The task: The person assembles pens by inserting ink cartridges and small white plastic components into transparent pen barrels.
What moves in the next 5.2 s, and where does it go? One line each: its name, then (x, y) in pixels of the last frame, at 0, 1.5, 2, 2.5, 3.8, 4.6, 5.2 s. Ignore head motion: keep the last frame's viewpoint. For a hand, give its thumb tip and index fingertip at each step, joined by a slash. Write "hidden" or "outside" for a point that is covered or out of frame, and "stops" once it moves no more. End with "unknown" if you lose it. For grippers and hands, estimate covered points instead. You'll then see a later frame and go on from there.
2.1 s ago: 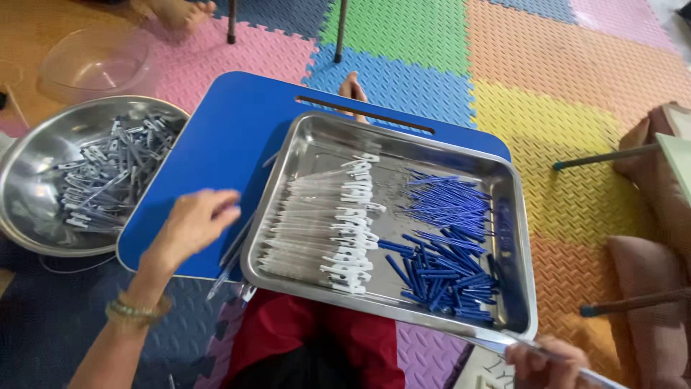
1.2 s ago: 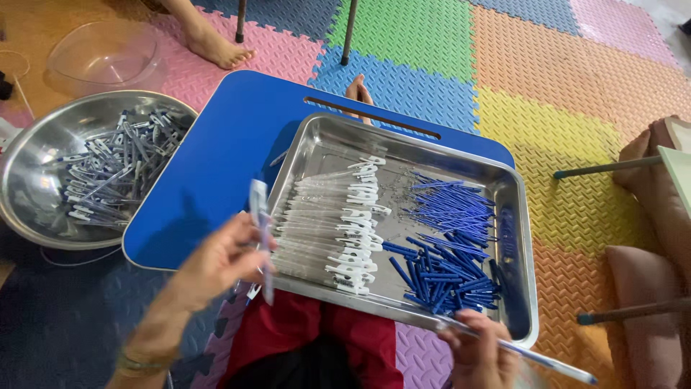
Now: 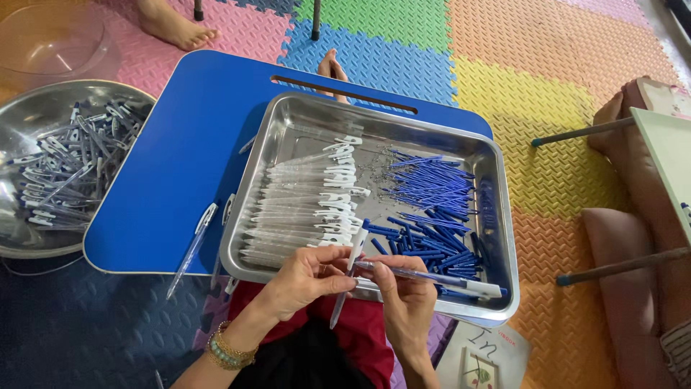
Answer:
clear pen with white clip and blue button: (432, 278) (517, 224) (474, 209) (459, 195) (483, 168) (402, 165) (337, 154)
clear pen with white clip: (348, 276) (361, 308) (386, 232) (408, 185) (318, 147) (324, 142) hidden
clear pen with white clip: (192, 251) (192, 251) (192, 251) (192, 251) hidden (201, 230) (188, 222)
left hand: (356, 284)/(366, 257) (371, 313)/(398, 274) (389, 236)/(404, 232) (411, 184)/(413, 190) (311, 155)/(323, 146) (197, 249)/(190, 225) (185, 240)/(186, 228)
right hand: (380, 267)/(380, 261) (497, 230)/(478, 236) (465, 229)/(442, 220) (450, 218)/(440, 217) (481, 189)/(487, 193) (380, 150)/(376, 147) (331, 149)/(324, 135)

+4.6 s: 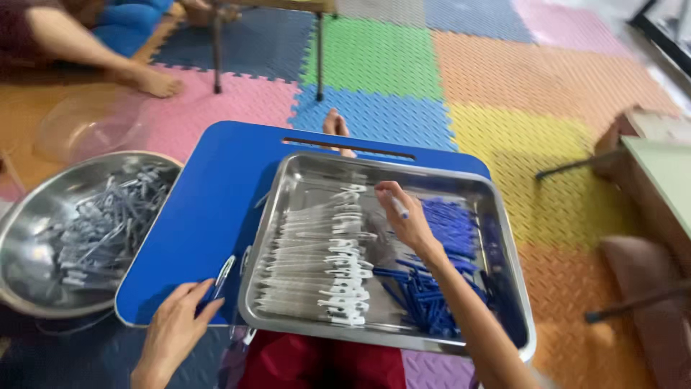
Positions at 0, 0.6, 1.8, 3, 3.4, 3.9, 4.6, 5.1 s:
clear pen with white clip and blue button: (397, 205) (338, 201) (403, 275) (411, 235) (423, 228) (502, 227) (458, 206) (511, 205)
clear pen with white clip: (217, 285) (205, 279) (321, 293) (343, 315) (353, 337) (357, 333) (363, 296) (351, 192)
thin blue ink cartridge: hidden hidden hidden hidden hidden (398, 265) (411, 242) hidden
left hand: (213, 305)/(206, 281) (201, 297)/(202, 284) (331, 294)/(343, 268) (351, 311)/(367, 274) (358, 340)/(381, 281) (359, 329)/(386, 281) (365, 291)/(393, 248) (358, 217)/(361, 217)
right hand: (375, 194)/(371, 191) (331, 196)/(324, 185) (347, 278)/(349, 272) (379, 247)/(365, 240) (408, 227)/(405, 240) (481, 224)/(470, 234) (439, 222)/(434, 225) (485, 213)/(479, 214)

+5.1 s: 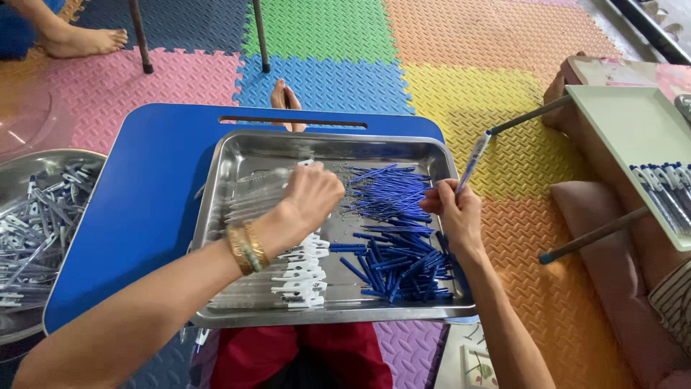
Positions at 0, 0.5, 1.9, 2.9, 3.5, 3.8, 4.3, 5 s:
clear pen with white clip and blue button: (469, 173) (464, 169) (535, 265) (414, 283) (410, 289) (410, 288) (422, 311) (460, 216)
clear pen with white clip: (297, 173) (268, 177) hidden hidden hidden hidden hidden hidden
clear pen with white clip: hidden hidden (129, 280) (300, 281) (324, 294) (327, 297) (327, 317) (329, 348)
left hand: (315, 198)/(319, 198) (268, 181)/(279, 172) (138, 238)/(145, 231) (299, 280)/(313, 261) (325, 295)/(338, 267) (330, 300)/(338, 275) (336, 306)/(348, 282) (339, 341)/(367, 282)
right hand: (443, 183)/(438, 184) (441, 181)/(434, 181) (487, 265)/(462, 271) (382, 284)/(354, 298) (343, 286)/(348, 277) (343, 286)/(349, 278) (357, 287)/(354, 290) (442, 217)/(432, 226)

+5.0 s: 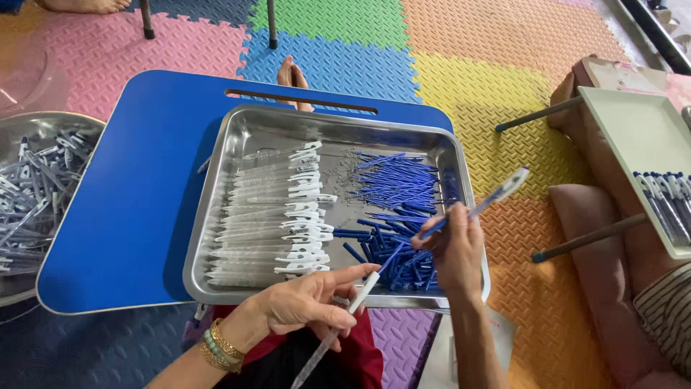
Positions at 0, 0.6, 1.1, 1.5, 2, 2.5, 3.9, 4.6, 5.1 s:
clear pen with white clip and blue button: (475, 209) (435, 203) (484, 160) (476, 159) (500, 159) (592, 270) (552, 274) (542, 261) (558, 268)
clear pen with white clip: (337, 330) (340, 296) (333, 199) (369, 193) (347, 173) (282, 154) hidden hidden hidden
clear pen with white clip: hidden hidden hidden hidden hidden (187, 308) (187, 308) (187, 308) (117, 274)
clear pen with white clip: (204, 165) (204, 165) (204, 165) (204, 165) (204, 165) (204, 165) hidden (192, 198) (184, 207)
steel tray of pen parts: (338, 203) (338, 203) (338, 203) (338, 203) (338, 203) (338, 203) (346, 208) (372, 215) (363, 214)
thin blue ink cartridge: (391, 257) (400, 237) hidden hidden hidden hidden hidden hidden hidden
left hand: (351, 323)/(378, 267) (362, 289)/(389, 246) (348, 210)/(356, 203) (383, 200)/(389, 190) (356, 183)/(366, 176) (277, 151)/(304, 144) (217, 163)/(228, 147) (199, 215)/(201, 199) (202, 223)/(194, 198)
right hand: (457, 208)/(446, 217) (418, 223)/(406, 226) (465, 174)/(456, 179) (455, 175)/(445, 178) (486, 178)/(473, 178) (575, 265)/(546, 245) (552, 259)/(526, 244) (558, 254)/(527, 245) (544, 250)/(514, 248)

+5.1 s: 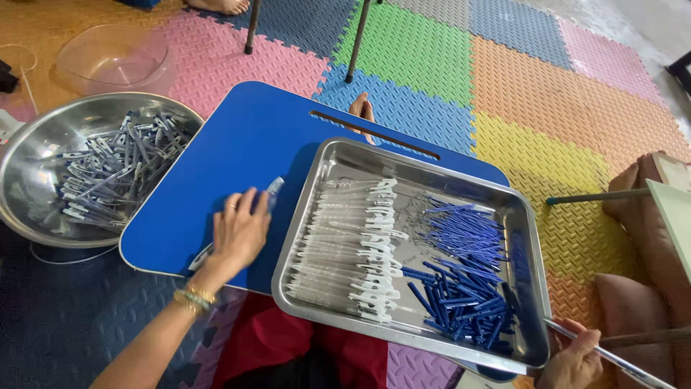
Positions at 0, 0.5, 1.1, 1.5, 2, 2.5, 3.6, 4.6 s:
clear pen with white clip and blue button: (610, 357) (585, 347) (405, 291) (466, 281) (475, 325) (464, 327) (465, 339) (534, 268)
clear pen with white clip: (218, 242) (235, 215) (345, 245) (389, 309) (390, 299) (389, 303) (386, 309) (388, 341)
steel tray of pen parts: (412, 249) (390, 236) (399, 235) stops
left hand: (268, 219)/(268, 195) (234, 220)/(233, 210) (318, 252)/(311, 239) (372, 312)/(386, 305) (380, 309)/(394, 294) (382, 312)/(396, 294) (385, 306)/(396, 293) (378, 345)/(405, 297)
right hand: (597, 333)/(562, 323) (566, 321)/(533, 310) (388, 280)/(365, 264) (427, 273)/(395, 286) (414, 309)/(418, 302) (405, 305)/(409, 301) (409, 296)/(406, 300) (508, 268)/(496, 272)

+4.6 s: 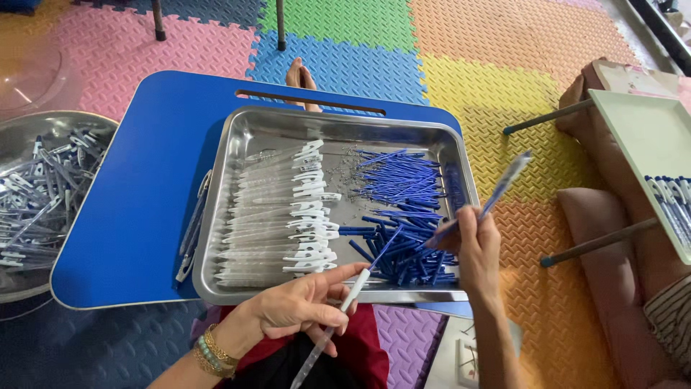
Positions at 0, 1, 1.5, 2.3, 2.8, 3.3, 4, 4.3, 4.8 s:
clear pen with white clip and blue button: (488, 205) (489, 162) (536, 219) (517, 236) (477, 246) (357, 251) (434, 254) (435, 258) (440, 265)
clear pen with white clip: (331, 328) (329, 170) (299, 146) hidden hidden hidden hidden hidden hidden
clear pen with white clip: (197, 211) (197, 211) (197, 211) (192, 213) (150, 189) (296, 227) (332, 263) (337, 265) (333, 269)
left hand: (344, 323)/(369, 265) (341, 174)/(345, 177) (303, 139)/(322, 143) (211, 177)/(209, 170) (184, 151)/(196, 129) (328, 232)/(331, 190) (343, 259)/(359, 234) (348, 263)/(364, 239) (353, 266)/(365, 237)
right hand: (464, 212)/(454, 217) (477, 176)/(465, 175) (527, 221)/(495, 227) (485, 235)/(465, 234) (429, 247)/(415, 250) (339, 273)/(327, 266) (372, 250)/(378, 243) (369, 250)/(378, 243) (372, 250)/(380, 248)

